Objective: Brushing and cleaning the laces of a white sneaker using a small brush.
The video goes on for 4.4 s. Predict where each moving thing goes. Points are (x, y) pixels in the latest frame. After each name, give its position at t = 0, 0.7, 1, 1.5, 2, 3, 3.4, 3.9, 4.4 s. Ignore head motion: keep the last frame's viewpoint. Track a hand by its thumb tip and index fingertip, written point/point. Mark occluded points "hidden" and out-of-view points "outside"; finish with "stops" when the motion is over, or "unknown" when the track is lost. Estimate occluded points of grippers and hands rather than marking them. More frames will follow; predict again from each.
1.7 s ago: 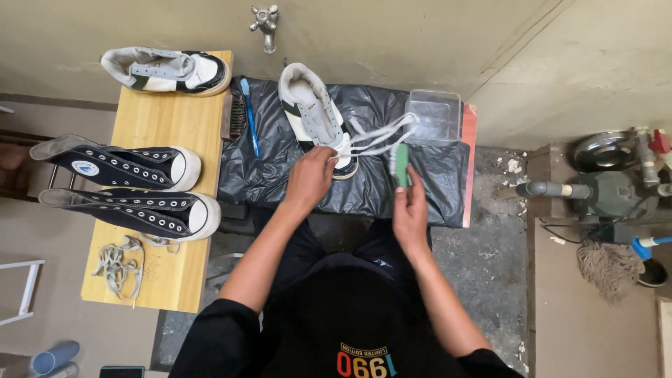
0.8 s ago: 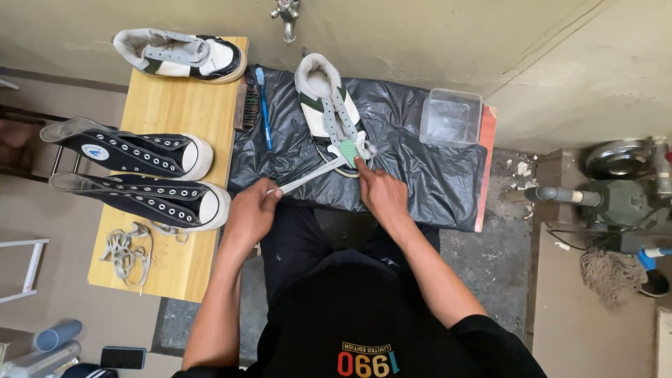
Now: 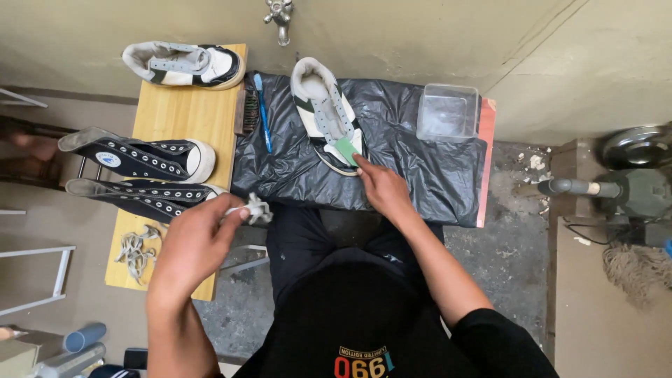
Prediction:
green scrub brush: (350, 153) (374, 164) (351, 158) (353, 156) (355, 150) (389, 165) (351, 156) stops
white shoelace: (255, 210) (369, 119) (372, 122) (319, 183) (258, 227) (384, 137) (389, 138) (317, 179) (276, 188)
left hand: (244, 215)/(246, 214) (339, 164)/(344, 170) (338, 171)/(342, 175) (282, 205)/(285, 211) (204, 219)/(211, 225) (337, 164)/(332, 162) (334, 170)/(329, 173) (279, 208)/(277, 214) (218, 226)/(223, 228)
right hand: (362, 172)/(352, 156) (382, 186)/(378, 170) (364, 177)/(354, 164) (366, 176)/(356, 163) (368, 172)/(360, 158) (391, 185)/(392, 165) (362, 179)/(353, 164) (363, 177)/(355, 161) (365, 175)/(356, 158)

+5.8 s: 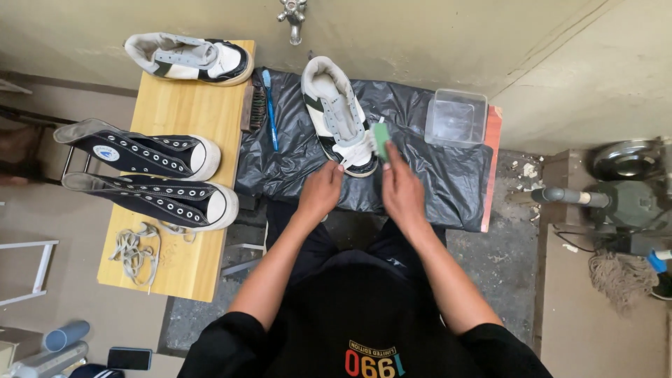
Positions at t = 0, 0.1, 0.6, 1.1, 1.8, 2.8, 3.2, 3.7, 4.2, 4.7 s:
green scrub brush: (382, 143) (356, 162) (359, 161) (430, 143) (354, 162) (462, 123) (355, 156) (359, 154) (466, 148) (376, 153)
white shoelace: (355, 147) (367, 142) (332, 179) (358, 145) (342, 171) (374, 142) (377, 148) (307, 168) (395, 99) (365, 135)
left hand: (340, 167)/(341, 175) (341, 173)/(339, 177) (306, 198)/(309, 203) (349, 161)/(350, 153) (329, 189)/(327, 191) (344, 151)/(340, 152) (339, 166)/(334, 171) (272, 185)/(272, 184) (380, 98)/(370, 100) (352, 165)/(351, 163)
right hand: (388, 169)/(387, 144) (368, 187)/(355, 170) (371, 186)/(358, 169) (428, 168)/(434, 145) (368, 187)/(354, 173) (463, 146)/(469, 124) (365, 182)/(353, 168) (372, 180)/(359, 162) (463, 171)/(472, 152) (382, 179)/(376, 162)

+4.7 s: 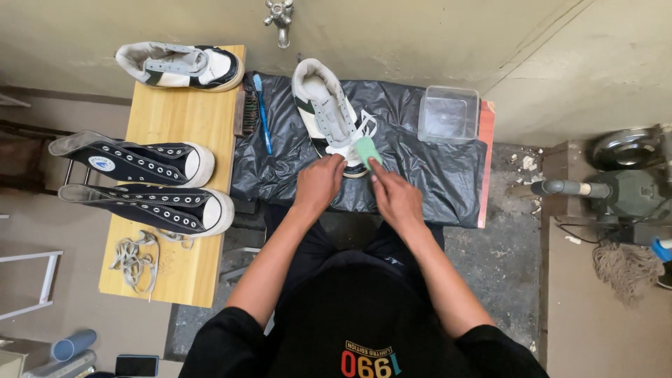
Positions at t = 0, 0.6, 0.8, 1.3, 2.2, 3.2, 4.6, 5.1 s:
green scrub brush: (368, 153) (354, 152) (354, 153) (389, 143) (355, 154) (433, 146) (423, 140) (458, 109)
white shoelace: (356, 135) (329, 173) (330, 176) (327, 192) (361, 142) (378, 104) (265, 125) (376, 80)
left hand: (344, 166)/(343, 164) (300, 196)/(304, 195) (302, 198)/(306, 196) (330, 192)/(328, 194) (332, 173)/(335, 177) (357, 95)/(368, 106) (317, 110)/(315, 117) (389, 85)/(381, 94)
right hand: (374, 179)/(368, 161) (369, 177)/(355, 163) (368, 177)/(355, 162) (396, 162)/(394, 142) (366, 177)/(355, 163) (435, 168)/(438, 147) (426, 165)/(431, 145) (467, 134)/(462, 119)

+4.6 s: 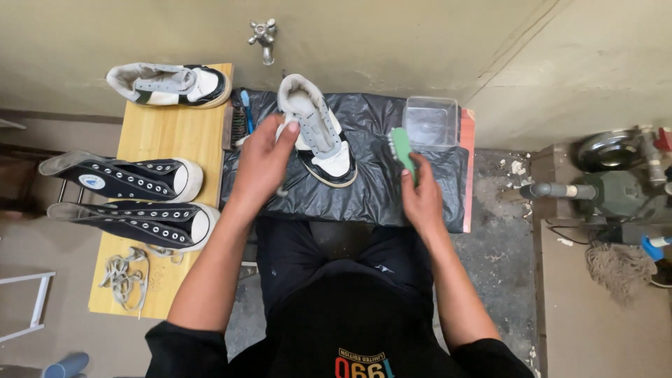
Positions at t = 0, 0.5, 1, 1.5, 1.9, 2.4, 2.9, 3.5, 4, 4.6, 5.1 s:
green scrub brush: (402, 150) (436, 119) (413, 117) (413, 117) (414, 117) (413, 116) (412, 115) (413, 115) (415, 116) stops
white shoelace: (246, 141) (358, 94) (367, 122) stops
left hand: (295, 125)/(294, 131) (370, 99)/(363, 107) (351, 115)/(339, 100) (334, 128)/(308, 92) (330, 125)/(311, 96) (328, 122)/(310, 94) (327, 121)/(311, 93) (327, 121)/(311, 94) (329, 122)/(312, 94) (332, 120)/(313, 92) (326, 116)/(314, 94)
right hand: (406, 174)/(410, 155) (445, 143)/(440, 129) (427, 135)/(421, 131) (426, 132)/(423, 129) (425, 133)/(421, 129) (425, 131)/(421, 127) (425, 130)/(420, 127) (425, 130)/(419, 126) (427, 130)/(420, 124) (432, 132)/(427, 127) (429, 128)/(422, 123)

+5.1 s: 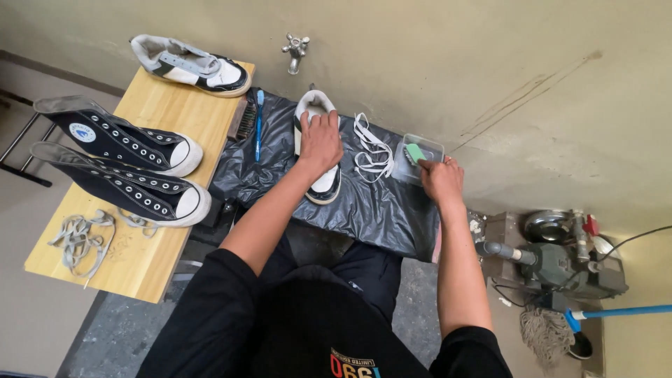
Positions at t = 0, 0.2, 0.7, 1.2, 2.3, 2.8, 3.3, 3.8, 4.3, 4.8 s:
green scrub brush: (416, 155) (415, 155) (429, 156) (341, 139) (348, 157) (356, 166) (350, 155) (341, 137) (360, 153) (355, 173)
white and black sneaker: (318, 147) (316, 162) (318, 189) (321, 191) stops
left hand: (339, 135)/(334, 114) (335, 157)/(342, 134) (346, 171)/(336, 150) (336, 146)/(335, 137) stops
right hand: (423, 170)/(417, 164) (423, 169)/(417, 164) (433, 173)/(439, 153) (350, 158)/(345, 145) (358, 177)/(352, 163) (363, 185)/(358, 171) (357, 173)/(353, 158) (348, 159)/(341, 142) (367, 173)/(361, 155) (363, 194)/(356, 178)

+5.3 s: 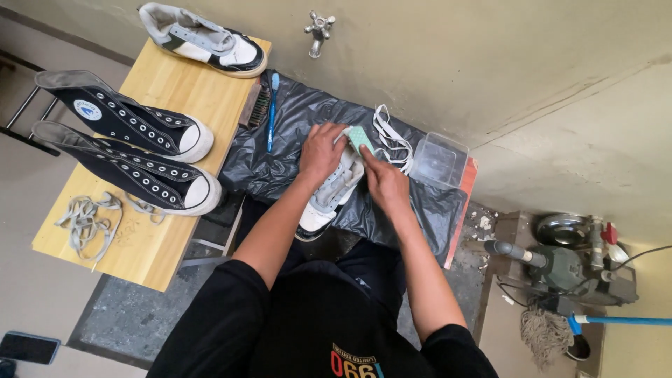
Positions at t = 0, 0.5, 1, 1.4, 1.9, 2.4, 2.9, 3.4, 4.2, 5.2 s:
green scrub brush: (360, 141) (363, 124) (373, 160) (357, 139) (379, 129) (377, 165) (360, 140) (381, 128) (361, 124) (364, 140)
left hand: (345, 136)/(347, 129) (348, 137)/(348, 128) (347, 137)/(348, 129) (345, 138)/(345, 129) (348, 139)/(347, 129) (348, 137)/(349, 128) (346, 137)/(347, 130) (358, 145)/(349, 130) (359, 144)/(346, 130) (361, 152)/(345, 132)
right hand: (367, 166)/(360, 148) (370, 149)/(363, 130) (382, 184)/(373, 166) (366, 164)/(356, 147) (387, 155)/(381, 133) (383, 187)/(376, 169) (368, 163)/(359, 145) (386, 151)/(381, 129) (370, 150)/(362, 131) (373, 165)/(364, 145)

